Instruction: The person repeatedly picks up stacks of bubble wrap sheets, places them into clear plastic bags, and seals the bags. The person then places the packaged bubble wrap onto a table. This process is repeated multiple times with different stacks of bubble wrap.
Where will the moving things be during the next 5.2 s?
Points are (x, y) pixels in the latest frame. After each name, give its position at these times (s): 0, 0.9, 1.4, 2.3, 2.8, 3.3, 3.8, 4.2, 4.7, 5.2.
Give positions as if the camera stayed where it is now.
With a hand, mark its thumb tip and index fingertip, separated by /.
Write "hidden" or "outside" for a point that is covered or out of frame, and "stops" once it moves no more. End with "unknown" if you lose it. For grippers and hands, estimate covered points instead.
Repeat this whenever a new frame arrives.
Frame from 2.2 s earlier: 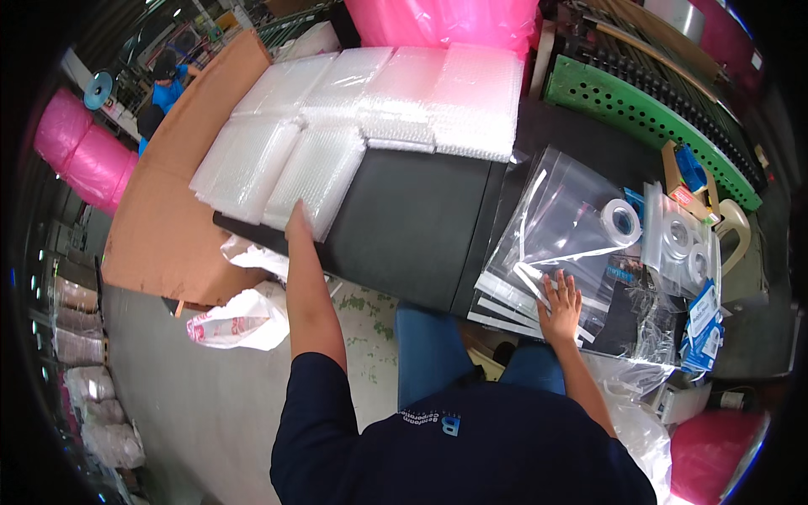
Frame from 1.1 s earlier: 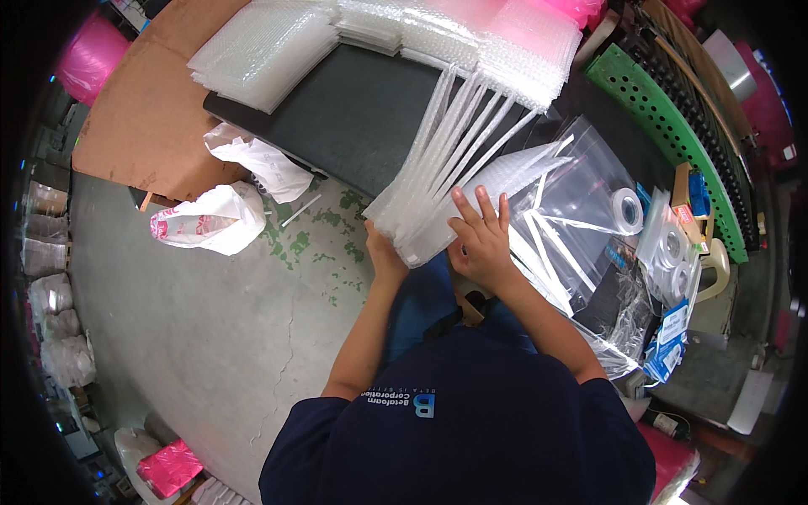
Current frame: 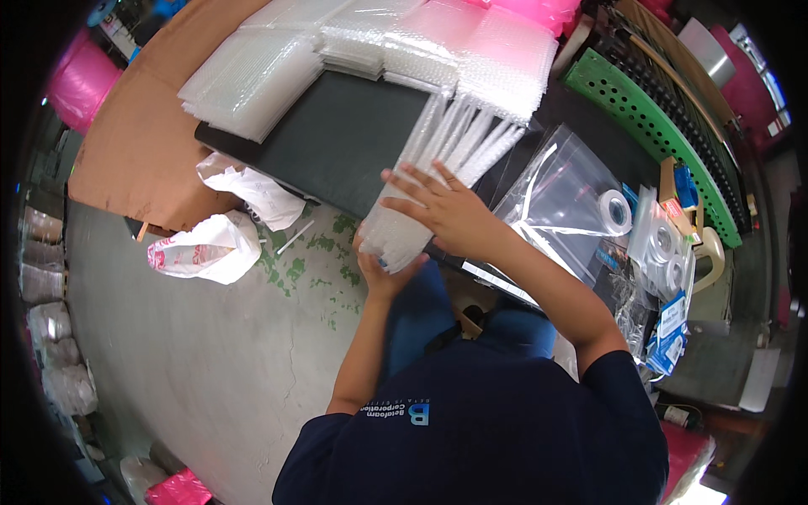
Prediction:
stack of bubble wrap sheets: (436, 181) (405, 166) (398, 175) (396, 169) (402, 165) (417, 164) (410, 152) (413, 160) (403, 159) (405, 165)
left hand: (419, 251)/(373, 228) (371, 239)/(350, 200) (387, 226)/(341, 218) (357, 197)/(343, 190) (377, 220)/(319, 171) (376, 207)/(327, 170) (375, 216)/(324, 178) (369, 220)/(340, 187) (363, 203)/(342, 190) (337, 206)/(310, 175)
right hand: (429, 234)/(385, 202) (493, 175)/(484, 76) (415, 190)/(388, 143) (421, 189)/(383, 138) (420, 184)/(387, 139) (553, 118)/(533, 118) (496, 99)/(469, 101) (474, 68)/(443, 76) (510, 148)/(470, 131) (489, 176)/(486, 125)

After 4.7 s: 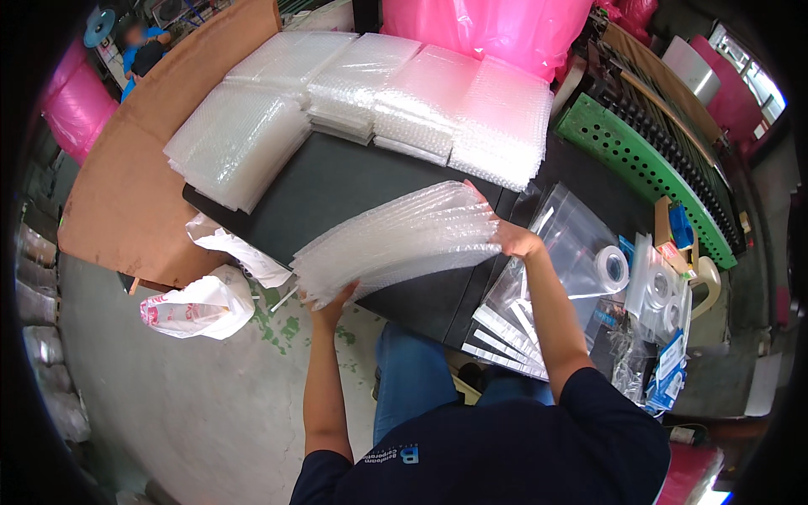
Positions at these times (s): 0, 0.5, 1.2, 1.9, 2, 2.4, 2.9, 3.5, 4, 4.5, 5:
stack of bubble wrap sheets: (398, 240) (401, 255) (674, 315) (658, 420) (648, 447) (561, 460) (551, 458) (553, 456) (551, 461) (588, 454) (604, 428)
clear plastic bag with adhesive strip: hidden hidden hidden hidden hidden (559, 292) (559, 292) (536, 290) (560, 305) (556, 302) (552, 304)
left hand: (357, 283)/(336, 269) (332, 293)/(302, 258) (632, 336)/(648, 298) (610, 387)/(637, 351) (555, 319)/(575, 301) (513, 361)/(539, 341) (518, 344)/(535, 331) (508, 246)/(506, 237) (523, 386)/(532, 377) (546, 369)/(558, 360) (546, 359)/(548, 356)
right hand: (510, 230)/(466, 203) (489, 267)/(485, 209) (660, 352)/(708, 320) (678, 444)/(701, 412) (674, 462)/(695, 437) (591, 462)/(595, 429) (582, 454)/(580, 428) (582, 454)/(582, 428) (583, 455)/(581, 428) (622, 445)/(626, 420) (639, 412)/(638, 396)

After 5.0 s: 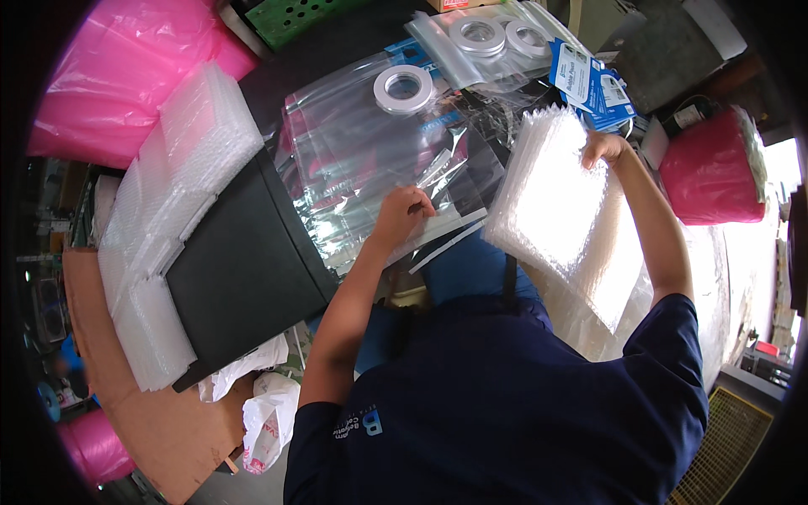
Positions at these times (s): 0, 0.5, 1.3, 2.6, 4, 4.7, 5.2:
stack of bubble wrap sheets: (564, 212) (547, 247) (512, 238) (491, 247) (462, 204) (452, 208) (452, 212)
clear plastic bag with adhesive strip: (385, 170) (399, 170) (396, 168) (408, 178) (409, 143) (412, 131) (419, 127)
left hand: (432, 214)/(429, 210) (427, 213)/(423, 212) (415, 206)/(414, 198) (396, 240)/(414, 198) (362, 173)/(355, 168) (370, 167)/(366, 174) (396, 161)/(376, 162)
right hand: (584, 163)/(568, 148) (544, 203)/(526, 194) (513, 193)/(476, 175) (462, 205)/(440, 177) (456, 142)/(445, 149) (457, 149)/(456, 138) (414, 165)/(402, 130)

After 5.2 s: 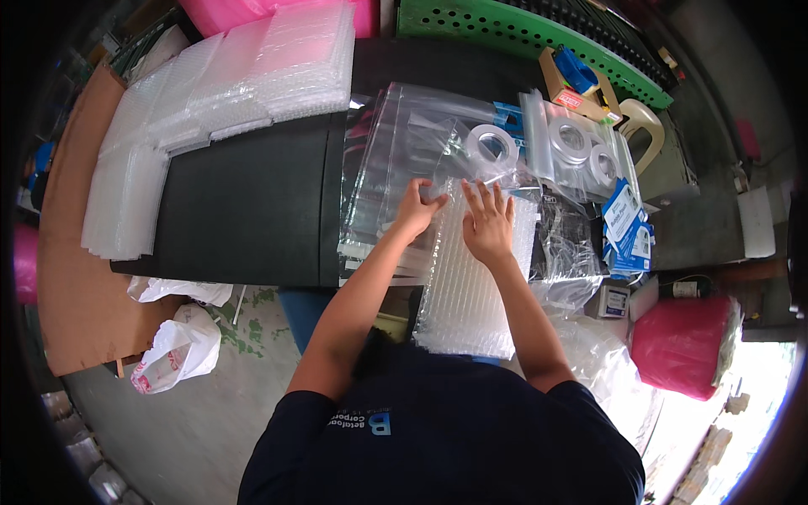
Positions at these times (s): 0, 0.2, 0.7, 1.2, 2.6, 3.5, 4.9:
stack of bubble wrap sheets: (472, 271) (473, 270) (477, 272) (476, 272) (477, 282) (481, 284) (480, 290)
clear plastic bag with adhesive strip: (480, 183) (479, 182) (484, 179) (474, 178) (489, 212) (493, 245) (491, 258)
white tape roll: (490, 148) (490, 148) (490, 148) (490, 148) (490, 148) (503, 184) (433, 113)
left hand: (447, 201)/(427, 190) (437, 192)/(441, 179) (443, 175)/(442, 176) (451, 184)/(432, 178) (468, 227)/(450, 225) (457, 280)/(449, 258) (459, 301)/(447, 262)
right hand: (464, 214)/(473, 180) (457, 218)/(465, 185) (456, 222)/(461, 190) (458, 220)/(461, 194) (529, 251)/(528, 243) (513, 219)/(507, 200) (512, 308)/(530, 270)

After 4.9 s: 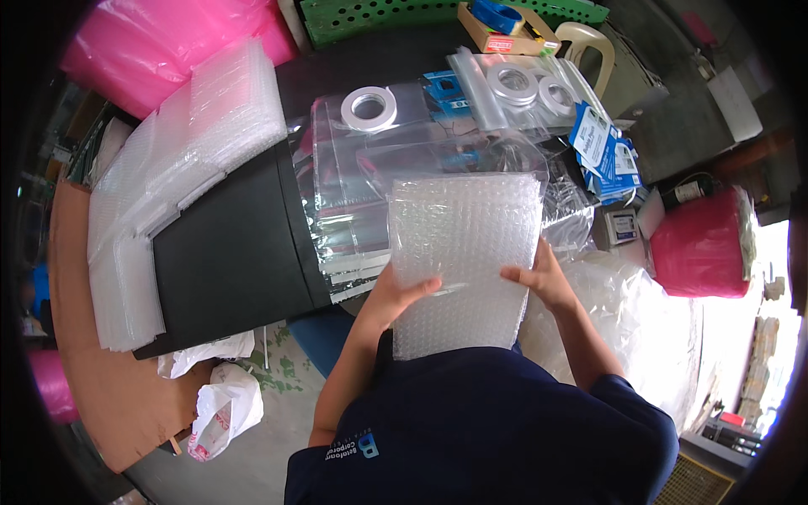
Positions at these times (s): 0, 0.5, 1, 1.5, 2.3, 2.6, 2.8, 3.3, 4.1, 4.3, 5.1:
stack of bubble wrap sheets: (462, 263) (467, 268) (420, 150) (467, 153) (425, 121) (405, 112) (418, 118) (425, 79) (344, 173) (342, 158) (297, 228)
clear plastic bag with adhesive strip: (462, 227) (468, 256) (420, 147) (455, 140) (421, 117) (404, 109) (418, 118) (429, 82) (345, 178) (344, 163) (305, 228)
left hand: (441, 280)/(423, 245) (443, 330)/(434, 301) (355, 182)/(357, 171) (484, 187)/(454, 171) (535, 242)/(528, 224) (512, 261)/(511, 235) (458, 270)/(455, 261) (533, 204)/(501, 192) (322, 217)/(318, 170) (443, 265)/(387, 198) (195, 271)/(160, 263)
right hand: (498, 270)/(508, 226) (494, 334)/(510, 290) (473, 165)/(501, 145) (486, 229)/(566, 197) (491, 214)/(524, 183) (489, 190)/(513, 167) (500, 179)/(518, 157) (481, 193)/(485, 153) (410, 246)/(420, 215) (424, 209)/(427, 174) (347, 262)/(354, 223)

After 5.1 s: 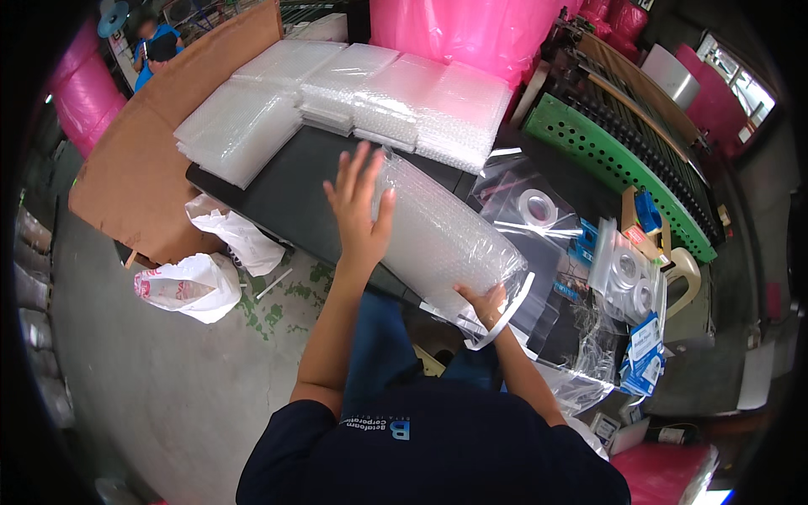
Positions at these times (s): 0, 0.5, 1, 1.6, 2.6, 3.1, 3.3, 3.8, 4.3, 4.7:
stack of bubble wrap sheets: (439, 237) (418, 251) (385, 234) (375, 238) (393, 230) (389, 234) (388, 232) (387, 232) (391, 214) (380, 229)
clear plastic bag with adhesive strip: (444, 242) (420, 254) (385, 234) (375, 238) (395, 233) (389, 241) (389, 239) (388, 241) (390, 221) (381, 230)
left hand: (399, 191)/(375, 155) (407, 205)/(395, 190) (467, 299)/(470, 276) (466, 303)/(470, 286) (418, 313)/(389, 292) (397, 319)/(401, 317) (413, 322)/(407, 323) (405, 320)/(401, 326) (391, 304)/(377, 307) (419, 276)/(377, 239)
right hand: (454, 290)/(476, 271) (453, 310)/(471, 283) (433, 308)/(439, 282) (430, 303)/(432, 280) (436, 301)/(433, 276) (397, 299)/(381, 269) (395, 289)/(375, 263) (381, 298)/(368, 271) (375, 265)/(370, 230) (420, 255)/(406, 253)

